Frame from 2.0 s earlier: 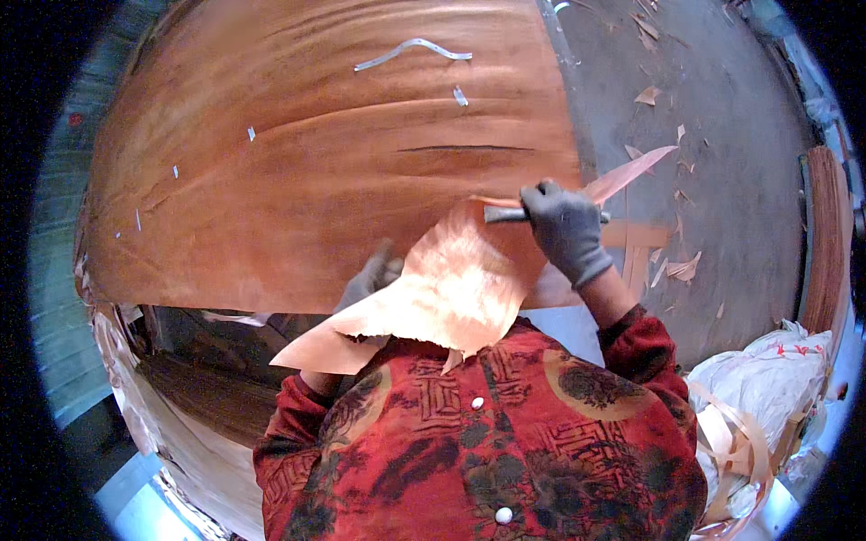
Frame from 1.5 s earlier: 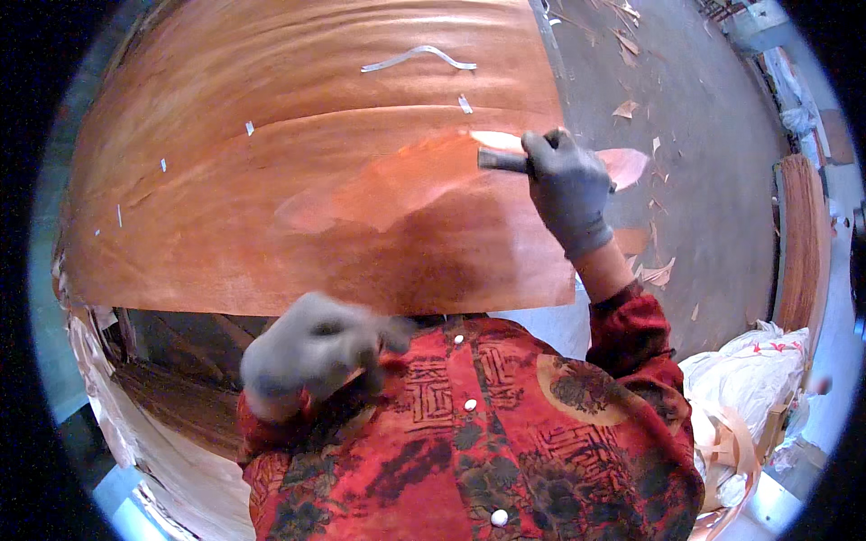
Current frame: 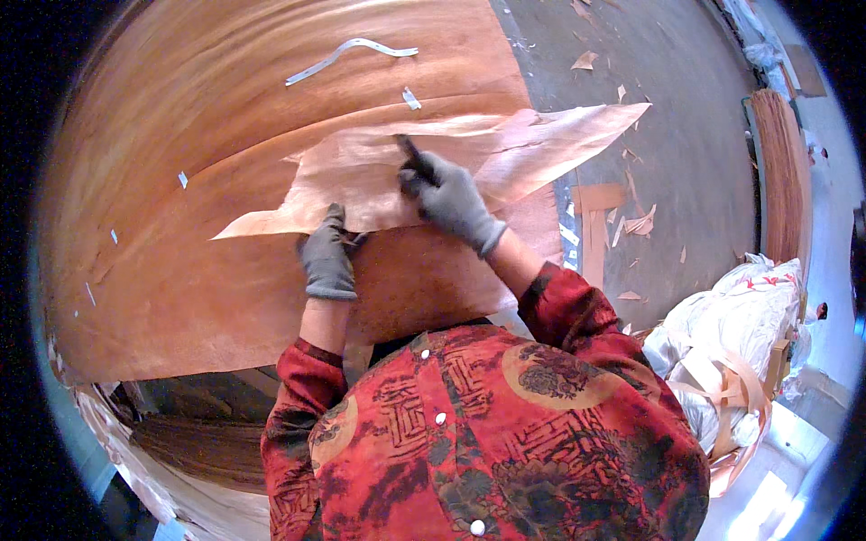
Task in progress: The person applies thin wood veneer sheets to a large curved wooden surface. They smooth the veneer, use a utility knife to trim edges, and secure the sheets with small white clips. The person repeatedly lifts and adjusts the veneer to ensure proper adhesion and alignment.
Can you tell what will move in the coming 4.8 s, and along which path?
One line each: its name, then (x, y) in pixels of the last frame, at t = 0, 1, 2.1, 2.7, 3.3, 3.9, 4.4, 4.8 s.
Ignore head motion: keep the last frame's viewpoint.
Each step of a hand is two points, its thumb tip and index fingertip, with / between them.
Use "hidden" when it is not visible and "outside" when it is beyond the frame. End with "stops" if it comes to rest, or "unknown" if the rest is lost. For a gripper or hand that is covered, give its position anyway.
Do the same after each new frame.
irregular veneer scrap: (413, 165) (426, 137) (400, 134) (410, 151) stops
black utility knife: (419, 162) (461, 154) (396, 167) (450, 142) (384, 167) (418, 176) (504, 141) (470, 124)
left hand: (332, 200)/(345, 205) (390, 156)/(402, 165) (363, 178)/(325, 145) (362, 177)/(325, 145) (363, 175)/(324, 145) (369, 173)/(318, 145) (381, 179)/(302, 152) unknown
right hand: (409, 179)/(410, 173) (439, 139)/(433, 151) (385, 181)/(383, 171) (447, 160)/(461, 137) (387, 178)/(398, 167) (434, 178)/(439, 171) (511, 147)/(503, 140) (474, 130)/(470, 124)

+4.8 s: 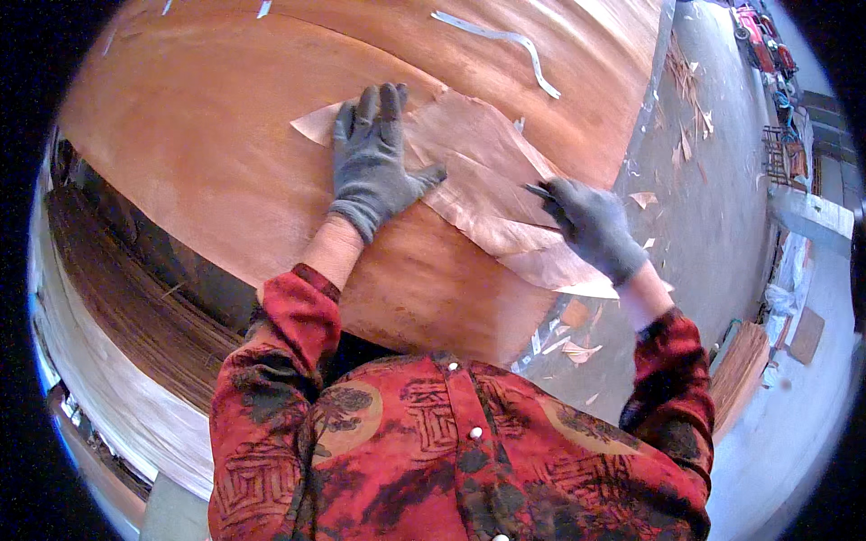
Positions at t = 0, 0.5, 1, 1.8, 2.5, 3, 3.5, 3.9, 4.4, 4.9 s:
irregular veneer scrap: (480, 176) (480, 176) (480, 176) (480, 176) (554, 234) (531, 433) hidden hidden hidden hidden
black utility knife: (544, 193) (469, 129) (499, 161) (550, 256) (641, 287) (541, 458) (491, 186) (491, 198) stops
white perforated tape strip: (509, 35) (509, 35) (509, 35) (509, 35) (509, 35) (509, 35) (509, 35) (509, 35) (500, 52) (556, 66)
right hand: (545, 203)/(546, 195) (454, 133)/(456, 130) (514, 171)/(518, 169) (557, 269)/(562, 264) (617, 289)/(642, 274) (539, 446)/(557, 440) (486, 209)/(503, 180) (495, 30)/(506, 30) (455, 36)/(456, 37) (615, 40)/(606, 33)

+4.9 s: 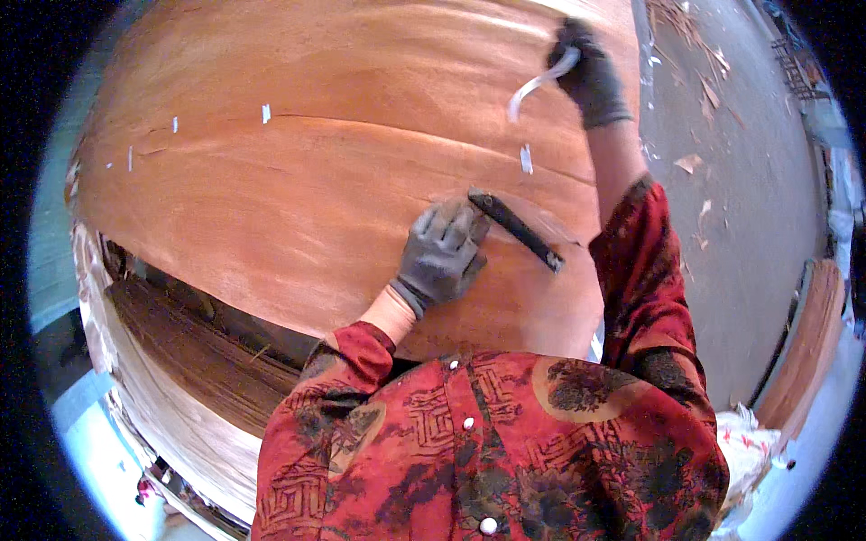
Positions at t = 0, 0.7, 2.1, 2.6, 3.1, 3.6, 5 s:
black utility knife: (517, 230) (517, 230) (517, 230) (517, 230) (517, 230) (517, 230) (481, 248)
white perforated tape strip: (541, 78) (449, 243) (499, 256) (449, 299) (488, 352) (504, 353) (565, 321)
left hand: (481, 259)/(488, 224) (340, 236)/(321, 200) (422, 228)/(437, 212) (442, 288)/(453, 280) (441, 339)/(454, 333) (474, 312)/(481, 316) (491, 264)/(529, 246)
right hand: (584, 29)/(573, 26) (459, 225)/(448, 231) (498, 253)/(497, 256) (492, 269)/(473, 259) (612, 348)/(603, 295) (555, 386)/(578, 315) (566, 314)/(546, 311)

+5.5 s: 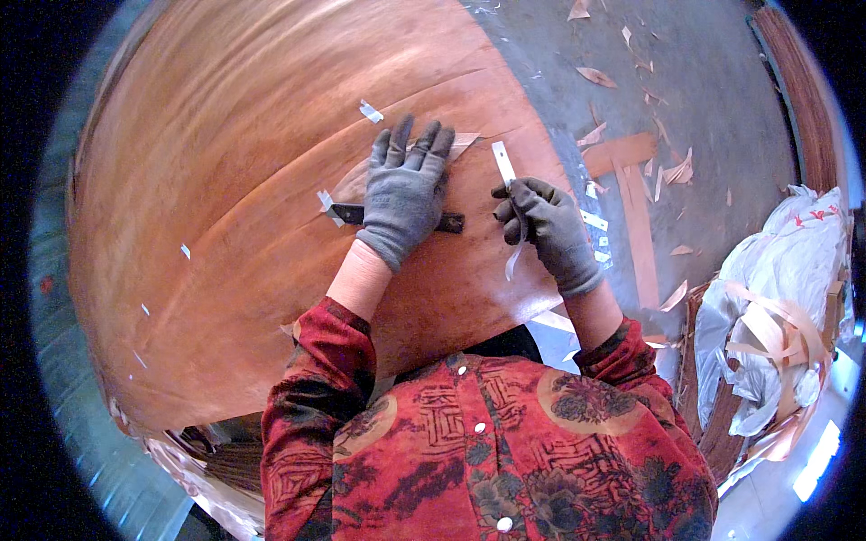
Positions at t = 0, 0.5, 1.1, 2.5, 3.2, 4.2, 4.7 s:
white perforated tape strip: (514, 196) (482, 191) (484, 168) (487, 136) (480, 158) (464, 124) (493, 90)
left hand: (439, 173)/(443, 128) (446, 177)/(450, 124) (443, 181)/(456, 140) (445, 182)/(460, 142) (442, 176)/(460, 141) (450, 193)/(466, 160) (459, 209)/(478, 161)
right hand: (515, 183)/(496, 195) (469, 159)/(459, 174) (495, 175)/(504, 192) (496, 136)/(511, 158) (496, 146)/(498, 140) (487, 133)/(496, 133) (505, 111)/(514, 118)

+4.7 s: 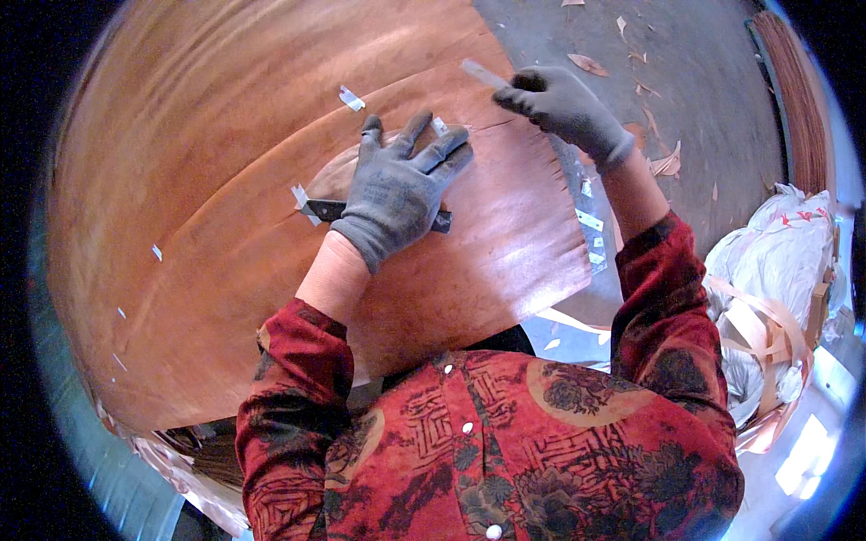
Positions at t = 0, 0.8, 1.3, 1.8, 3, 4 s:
black utility knife: (376, 215) (376, 215) (376, 215) (376, 215) (376, 215) (364, 265)
white perforated tape strip: (487, 77) (473, 127) hidden hidden hidden (600, 215)
left hand: (446, 205)/(468, 154) (438, 196)/(465, 138) (462, 171)/(483, 124) (479, 163)/(497, 139) (465, 148)/(447, 91) (388, 227)/(387, 221)
right hand: (500, 101)/(508, 108) (468, 125)/(502, 156) (494, 135)/(516, 146) (483, 224)/(495, 234) (540, 264)/(525, 243) (596, 243)/(583, 227)

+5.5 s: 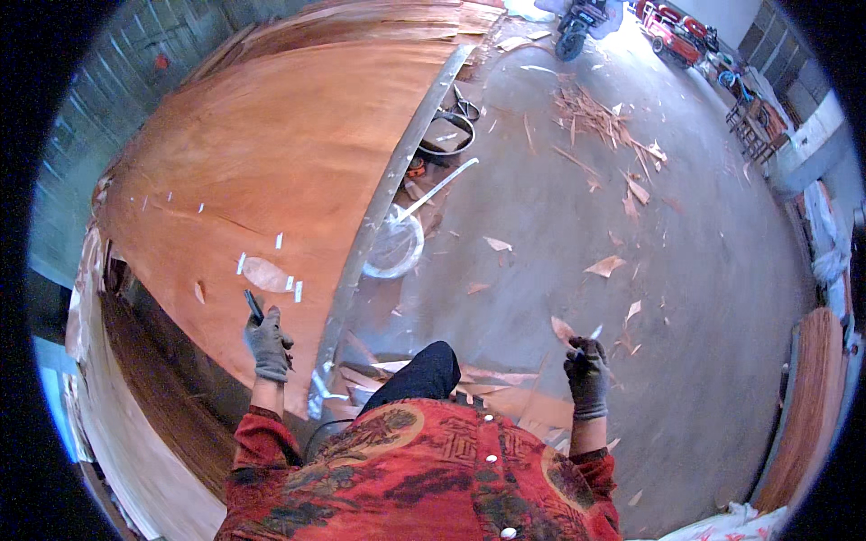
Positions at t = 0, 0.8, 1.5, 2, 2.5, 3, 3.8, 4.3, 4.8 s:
black utility knife: (256, 310) (362, 205) (381, 214) (401, 234) (398, 208) (390, 198) (251, 197) (340, 261) (331, 257)
white perforated tape strip: (589, 341) (580, 169) (477, 76) (448, 72) (440, 48) (432, 25) (429, 22) (450, 73) (440, 71)
large orange veneer sheet: (277, 169) (277, 169) (277, 169) (277, 169) (288, 193) (274, 195) (253, 179) (274, 178) (268, 189)
left hand: (272, 305)/(268, 297) (340, 230)/(337, 233) (351, 254)/(352, 258) (379, 271)/(373, 275) (379, 260)/(372, 268) (365, 256)/(372, 250) (252, 220)/(258, 221) (333, 308)/(337, 306) (329, 302)/(335, 301)
right hand: (590, 343)/(581, 342) (590, 163)/(577, 159) (476, 88)/(467, 85) (454, 68)/(449, 70) (443, 77)/(438, 77) (433, 27)/(425, 31) (432, 22)/(424, 27) (448, 70)/(444, 74) (439, 67)/(436, 72)

